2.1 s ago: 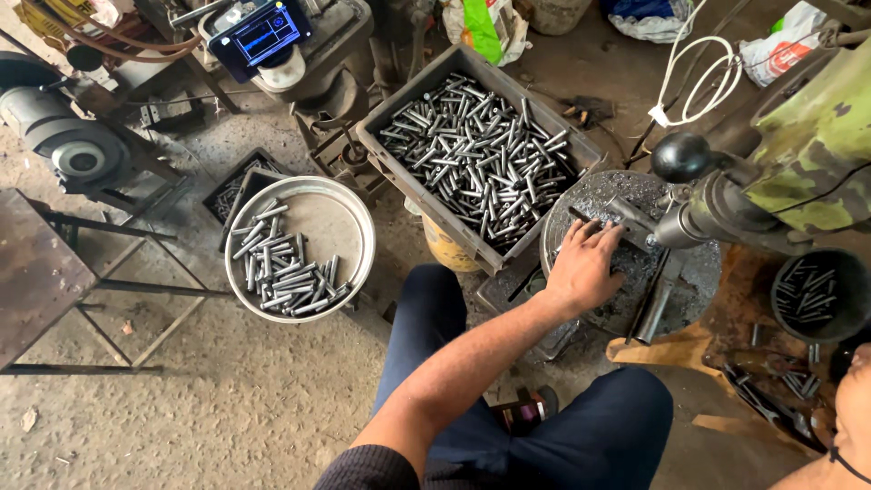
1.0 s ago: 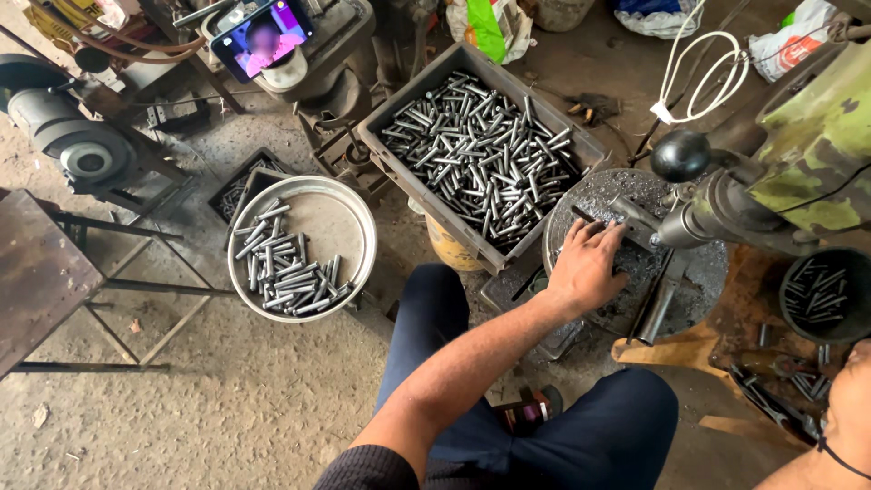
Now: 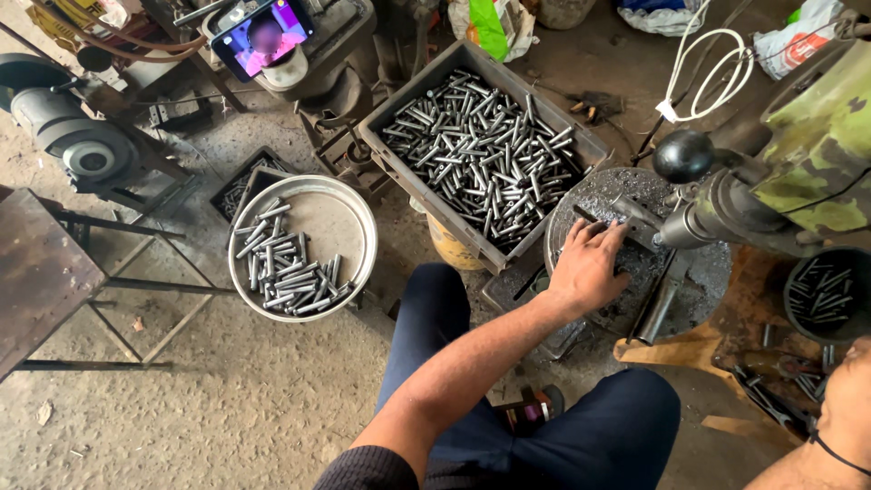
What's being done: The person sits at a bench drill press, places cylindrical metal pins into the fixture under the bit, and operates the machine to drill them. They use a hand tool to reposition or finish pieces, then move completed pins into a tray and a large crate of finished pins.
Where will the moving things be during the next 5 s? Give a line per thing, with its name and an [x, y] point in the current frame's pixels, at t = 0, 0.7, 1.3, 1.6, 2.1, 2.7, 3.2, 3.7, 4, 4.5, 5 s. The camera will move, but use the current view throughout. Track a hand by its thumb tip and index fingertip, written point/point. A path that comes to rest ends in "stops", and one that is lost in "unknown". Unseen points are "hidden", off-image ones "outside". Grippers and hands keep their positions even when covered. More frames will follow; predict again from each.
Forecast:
right hand: [858, 348]/[839, 363] [857, 358]/[836, 364] [855, 354]/[835, 358] [857, 348]/[838, 352] [859, 340]/[835, 340] [864, 331]/[839, 325] [856, 337]/[850, 320] [855, 339]/[848, 322] [852, 339]/[850, 321] [856, 343]/[837, 341] [855, 337]/[836, 337]

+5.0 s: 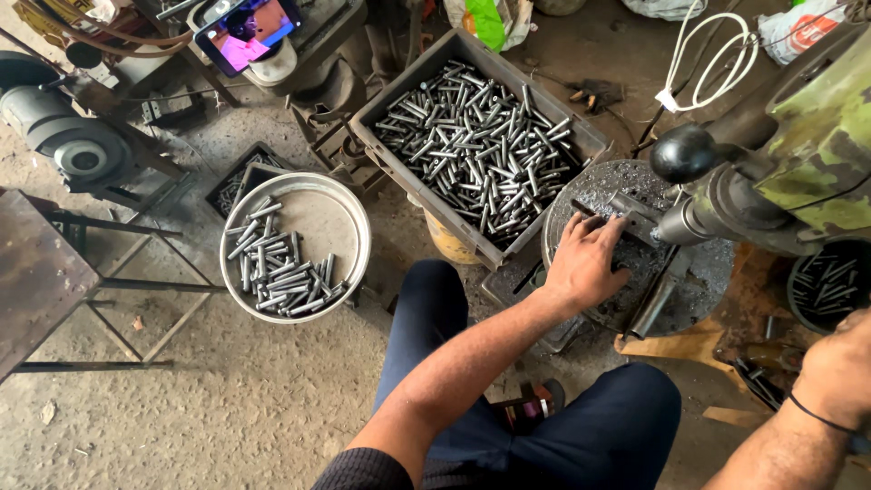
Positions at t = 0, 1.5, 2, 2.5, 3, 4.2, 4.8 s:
thick steel bar tool: [655, 305] [655, 305] [655, 305] [666, 302] [770, 389] [857, 426] [762, 347]
thin dark metal rod: [649, 290] [649, 290] [649, 290] [657, 289] [673, 294] hidden hidden
left hand: [624, 275]/[622, 215] [620, 278]/[618, 217] [603, 319]/[629, 285] [631, 346]/[655, 327] [677, 381]/[707, 378] [743, 336]/[739, 319] [742, 332]/[733, 325]
right hand: [860, 331]/[841, 331] [856, 309]/[838, 305] [818, 425]/[829, 401] [671, 340]/[673, 335] [735, 421]/[729, 388] [758, 375]/[742, 363] [719, 356]/[730, 353]

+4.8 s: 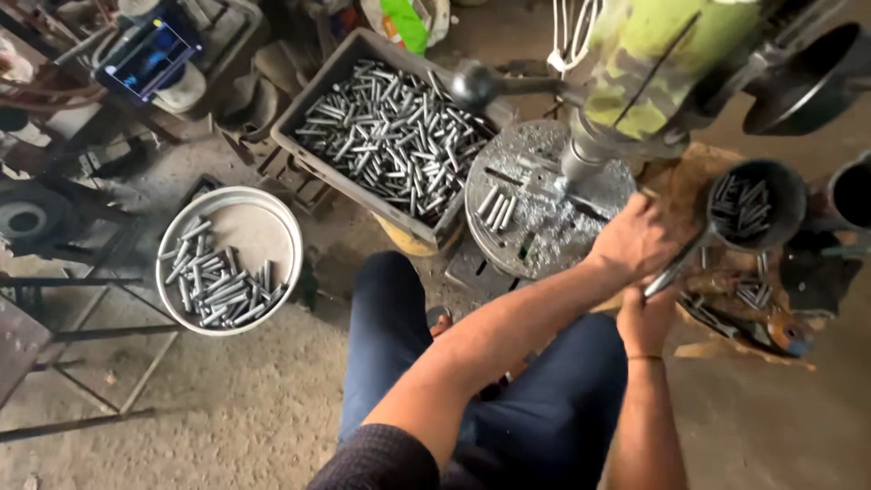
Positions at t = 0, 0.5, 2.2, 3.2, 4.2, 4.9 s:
thick steel bar tool: [676, 264] [707, 290] [692, 280] [677, 272] [683, 280] [583, 244]
left hand: [657, 253]/[650, 250] [660, 248]/[658, 245] [656, 251]/[652, 246] [650, 243]/[647, 234] [641, 243]/[637, 238] [534, 265]/[548, 254]
right hand: [647, 282]/[657, 278] [639, 277]/[657, 268] [649, 281]/[662, 276] [636, 286]/[649, 272] [627, 286]/[639, 286] [578, 264]/[595, 239]

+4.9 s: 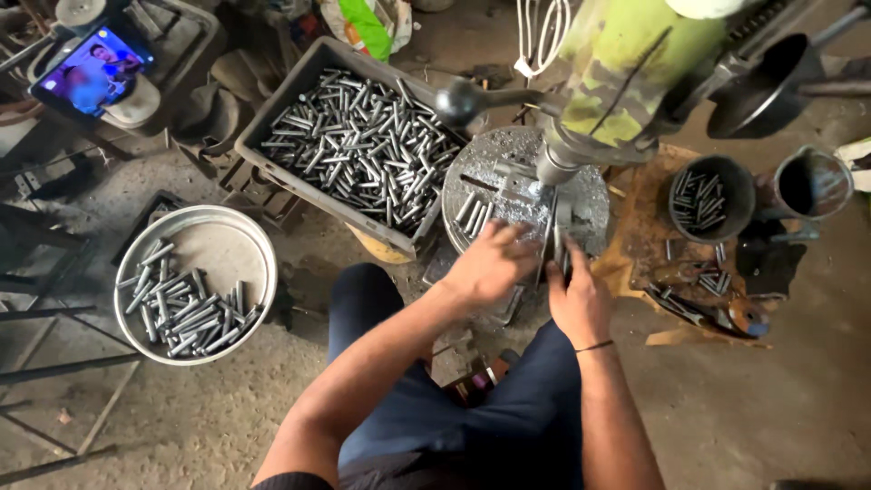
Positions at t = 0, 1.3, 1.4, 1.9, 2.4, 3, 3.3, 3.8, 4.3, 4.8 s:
thin bent wire: hidden [470, 133] [472, 133] [483, 122] [495, 110] [474, 127] [474, 130] hidden hidden hidden
left hand: [516, 269]/[528, 257] [474, 191]/[479, 187] [480, 185]/[485, 184] [503, 217]/[509, 151] [490, 160]/[493, 156] [459, 177]/[470, 164] [461, 174]/[474, 160] [512, 167]/[533, 148] [524, 226]/[512, 164] [525, 226]/[513, 171]
right hand: [557, 265]/[571, 239] [624, 283]/[625, 276] [625, 283]/[627, 276] [644, 238]/[647, 230] [753, 222]/[749, 218] [737, 220]/[747, 207] [740, 224]/[747, 211] [742, 212]/[744, 204] [749, 223]/[746, 217] [740, 223]/[735, 215]

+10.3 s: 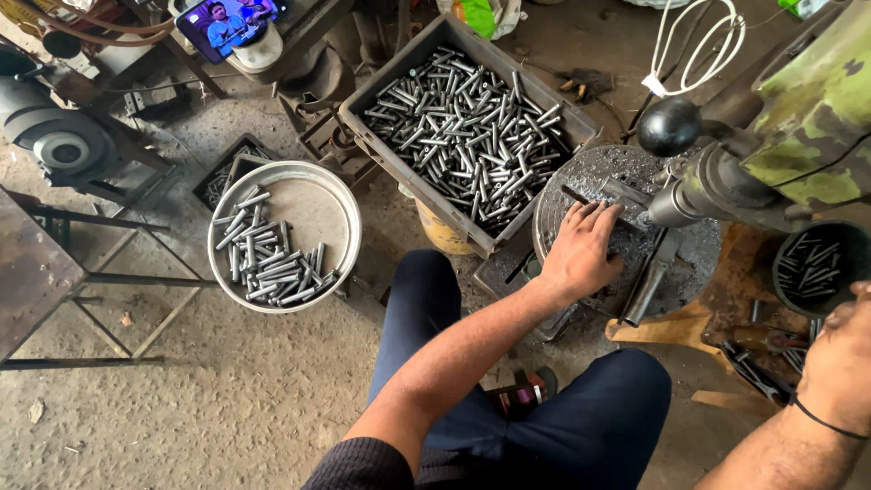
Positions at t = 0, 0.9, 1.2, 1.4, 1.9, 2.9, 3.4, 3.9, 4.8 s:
drill press feed lever: hidden outside outside outside [868, 288] outside outside outside outside
left hand: [616, 263]/[616, 203] [614, 263]/[613, 208] [612, 264]/[613, 210] [611, 264]/[613, 210] [614, 264]/[612, 208] [613, 265]/[614, 209] [613, 266]/[613, 209] [612, 265]/[612, 208] [607, 268]/[618, 222]
right hand: [870, 298]/[842, 303] [859, 304]/[849, 297] outside outside [849, 302]/[824, 306] [856, 293]/[829, 299] [856, 295]/[821, 296] [853, 292]/[823, 292] outside

